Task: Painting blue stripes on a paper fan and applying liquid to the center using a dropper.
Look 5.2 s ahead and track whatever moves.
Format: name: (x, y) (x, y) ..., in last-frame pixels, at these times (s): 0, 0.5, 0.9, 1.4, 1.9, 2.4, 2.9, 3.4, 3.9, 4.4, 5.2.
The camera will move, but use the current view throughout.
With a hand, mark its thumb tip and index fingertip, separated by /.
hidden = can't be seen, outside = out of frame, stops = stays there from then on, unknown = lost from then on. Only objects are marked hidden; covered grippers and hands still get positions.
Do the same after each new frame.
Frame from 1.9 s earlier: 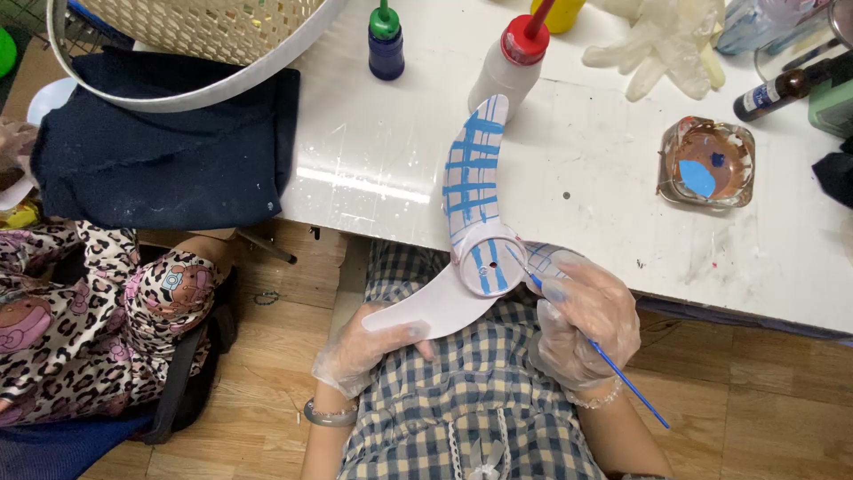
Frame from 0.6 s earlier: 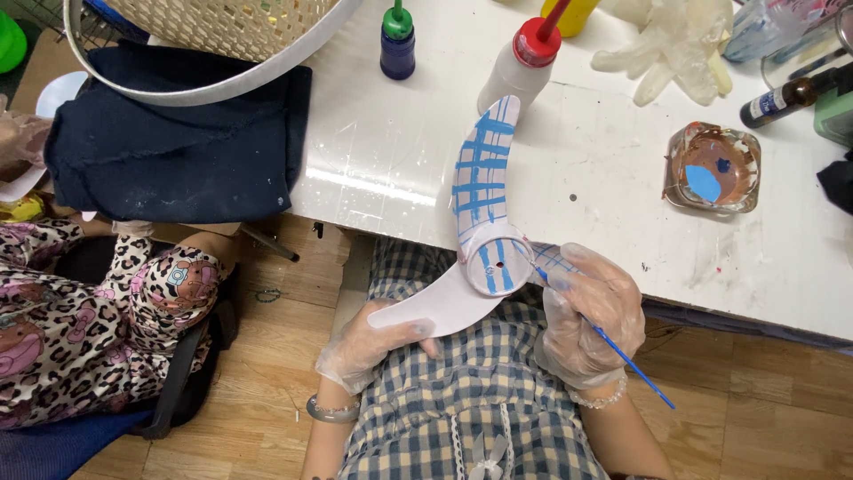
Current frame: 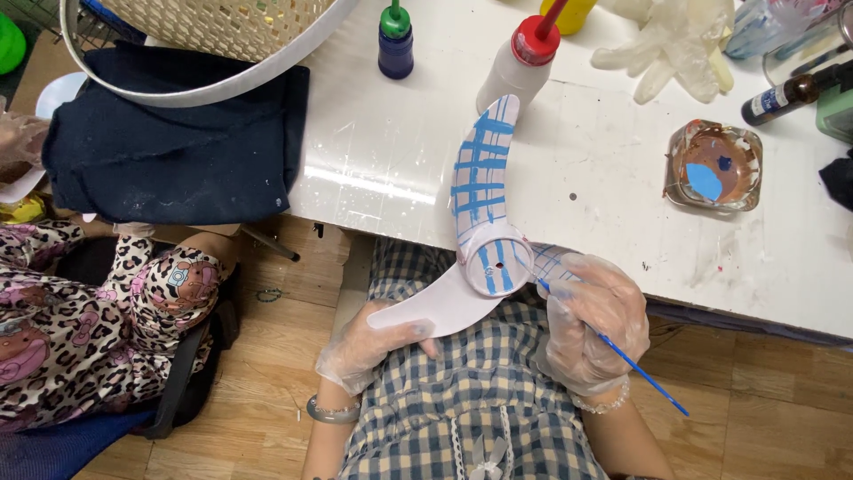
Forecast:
thin blue paintbrush: (604, 337) (609, 341) (622, 350) (606, 337) (597, 332) (594, 332) (589, 335) (591, 339) (815, 272) (787, 214) (597, 346)
left hand: (442, 333)/(440, 343) (438, 332)/(434, 344) (432, 327)/(432, 353) (430, 328)/(433, 353) (429, 328)/(432, 355) (430, 327)/(431, 353) (445, 334)/(431, 334) (428, 326)/(431, 353) (426, 325)/(424, 351) (424, 324)/(424, 350) (430, 325)/(433, 350)
right hand: (556, 298)/(557, 297) (561, 298)/(560, 304) (580, 313)/(570, 311) (573, 309)/(559, 307) (566, 310)/(551, 297) (563, 301)/(550, 296) (544, 298)/(543, 296) (562, 300)/(562, 295) (794, 234)/(785, 229) (762, 193)/(745, 196) (565, 315)/(567, 307)

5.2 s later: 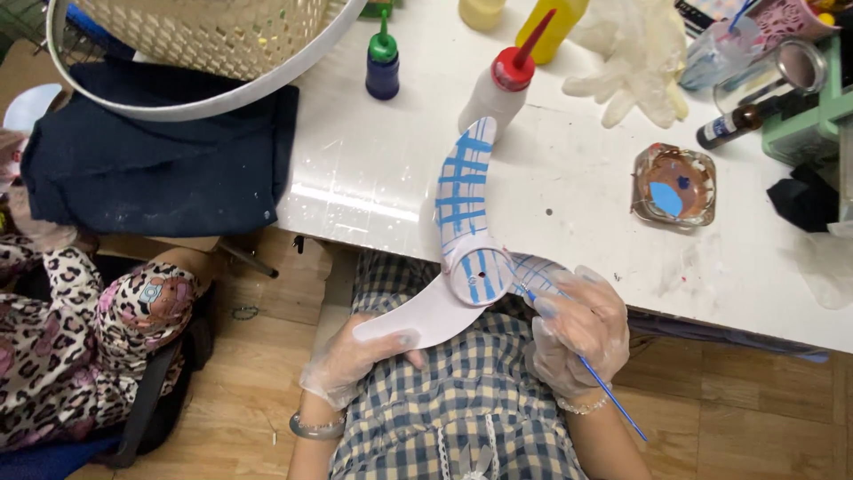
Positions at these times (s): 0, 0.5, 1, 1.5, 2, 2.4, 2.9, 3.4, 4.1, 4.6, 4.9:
thin blue paintbrush: (577, 352) (568, 344) (571, 346) (576, 348) (571, 345) (617, 341) (586, 310) (581, 310) (573, 305) (577, 310) (629, 314)
right hand: (547, 323)/(548, 316) (538, 309)/(540, 298) (542, 311)/(538, 301) (547, 311)/(541, 308) (541, 316)/(536, 313) (576, 319)/(565, 313) (554, 294)/(543, 297) (552, 290)/(536, 296) (542, 284)/(531, 291) (543, 285)/(529, 284) (608, 275)/(594, 270)

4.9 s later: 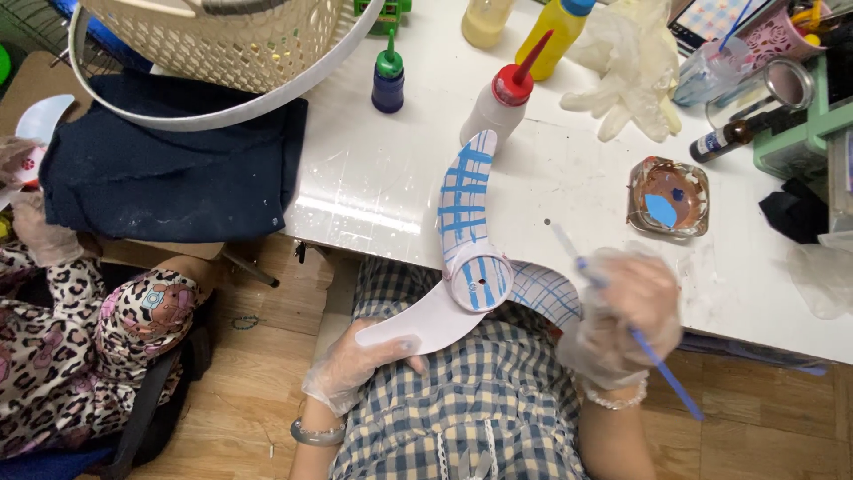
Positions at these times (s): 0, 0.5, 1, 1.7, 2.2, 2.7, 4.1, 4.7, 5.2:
thin blue paintbrush: (628, 321) (756, 256) (759, 263) (557, 374) (538, 362) stops
right hand: (607, 284)/(593, 279) (733, 233)/(719, 234) (743, 237)/(735, 236) (515, 341)/(516, 339) (501, 331)/(498, 321) (498, 325)/(498, 320) (510, 343)/(500, 318) (517, 349)/(498, 321) (514, 344)/(498, 329)

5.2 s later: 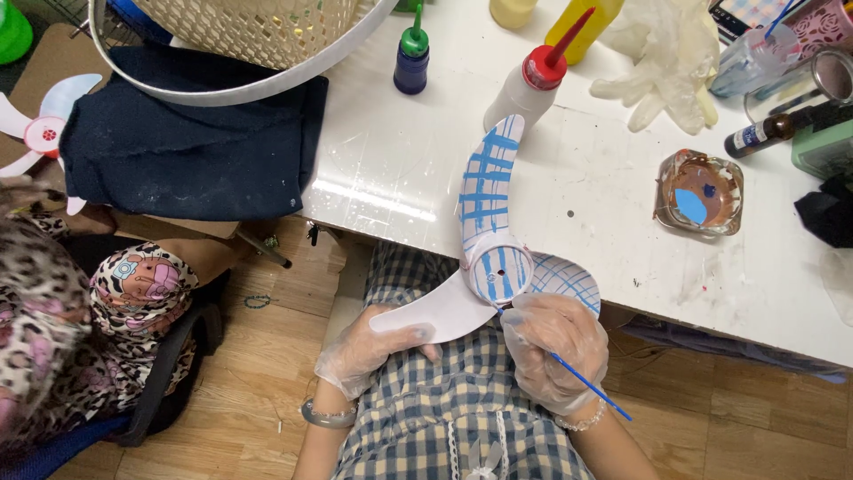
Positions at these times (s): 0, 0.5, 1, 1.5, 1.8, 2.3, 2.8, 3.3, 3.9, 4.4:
white three-blade fan with blue stripes: (500, 272) (501, 273) (501, 272) (501, 273) (500, 272) (499, 273) (490, 269) (487, 266) (478, 270) (448, 266)
thin blue paintbrush: (557, 357) (570, 331) (559, 325) (552, 323) (550, 323) (628, 334) (799, 270) (786, 248) (777, 246) (776, 247)
left hand: (431, 329)/(430, 355) (430, 330)/(431, 357) (432, 330)/(432, 358) (431, 329)/(431, 356) (431, 328)/(432, 356) (431, 327)/(432, 355) (428, 331)/(428, 351) (424, 329)/(426, 350) (404, 322)/(410, 300) (332, 286)/(361, 280)
right hand: (528, 340)/(512, 323) (532, 308)/(525, 306) (525, 306)/(512, 301) (515, 301)/(507, 294) (515, 299)/(507, 292) (609, 367)/(600, 304) (779, 245)/(762, 248) (769, 232)/(759, 231) (759, 223)/(754, 224) (753, 222)/(754, 219)

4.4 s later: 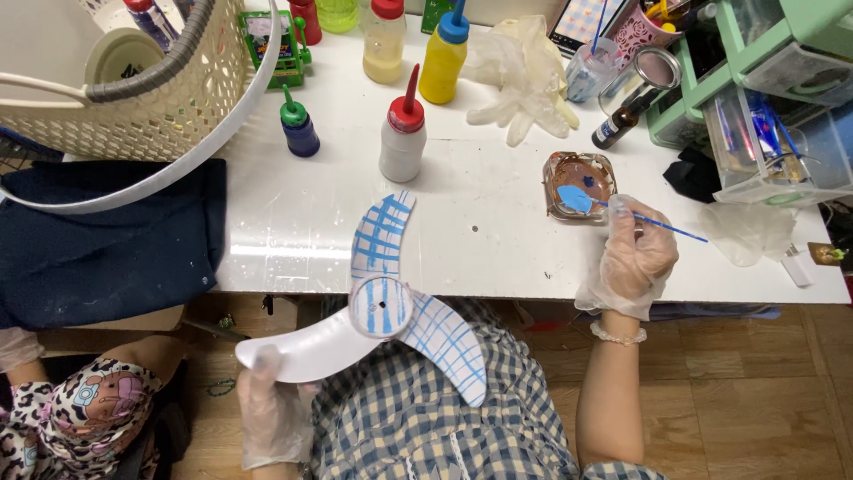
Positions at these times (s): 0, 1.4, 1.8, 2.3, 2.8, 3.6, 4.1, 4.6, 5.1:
white three-blade fan with blue stripes: (381, 305) (360, 304) (358, 304) (363, 310) (339, 327) (326, 320) (321, 319) stops
thin blue paintbrush: (645, 220) (660, 220) (651, 227) (608, 279) (468, 406) (432, 357) (421, 360) stops
left hand: (264, 354)/(301, 340) (304, 342)/(317, 346) (301, 342)/(313, 340) (304, 349)/(317, 350) (266, 354)/(302, 370) (261, 353)/(292, 368) (258, 350)/(285, 367) stops
right hand: (621, 204)/(623, 200) (634, 201)/(627, 204) (625, 211)/(623, 214) (588, 264)/(588, 265) (449, 413)/(449, 395) (388, 341)/(379, 335) (383, 345)/(376, 339) stops

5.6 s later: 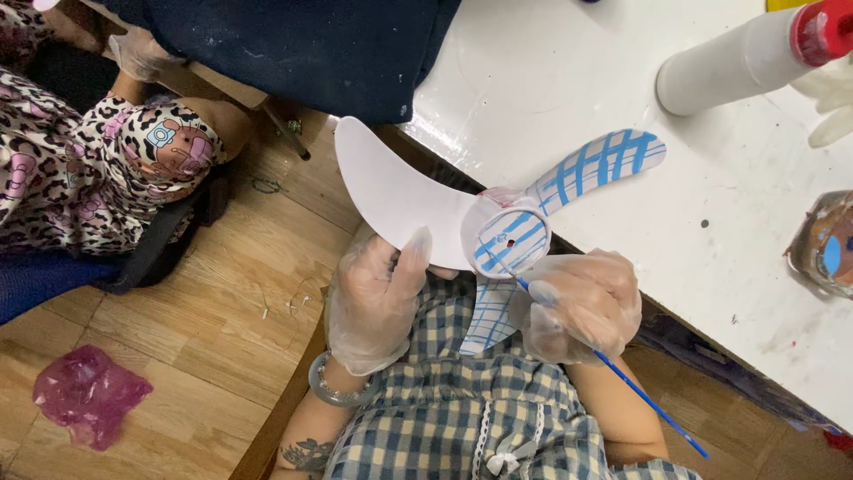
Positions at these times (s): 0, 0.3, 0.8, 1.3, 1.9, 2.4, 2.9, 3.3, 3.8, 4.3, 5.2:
white three-blade fan with blue stripes: (509, 241) (509, 241) (508, 241) (508, 241) (508, 240) (507, 242) (507, 243) (508, 244) (509, 245) (496, 233) (471, 219)
thin blue paintbrush: (597, 352) (602, 356) (606, 360) (609, 360) (618, 360) (617, 317) (608, 321) (609, 325) (681, 364) outside outside
left hand: (420, 233)/(431, 264) (426, 241)/(425, 268) (419, 240)/(419, 266) (426, 234)/(427, 264) (426, 236)/(426, 265) (417, 238)/(431, 267) (426, 242)/(427, 266) (426, 243)/(425, 263) (422, 244)/(438, 265) (412, 233)/(402, 275) (399, 222)/(398, 209)
right hand: (545, 313)/(539, 301) (544, 316)/(540, 302) (541, 320)/(537, 306) (538, 325)/(535, 311) (556, 332)/(540, 311) (535, 288)/(536, 284) (537, 291)/(537, 290) (534, 293)/(536, 294) (642, 349)/(594, 317) outside outside

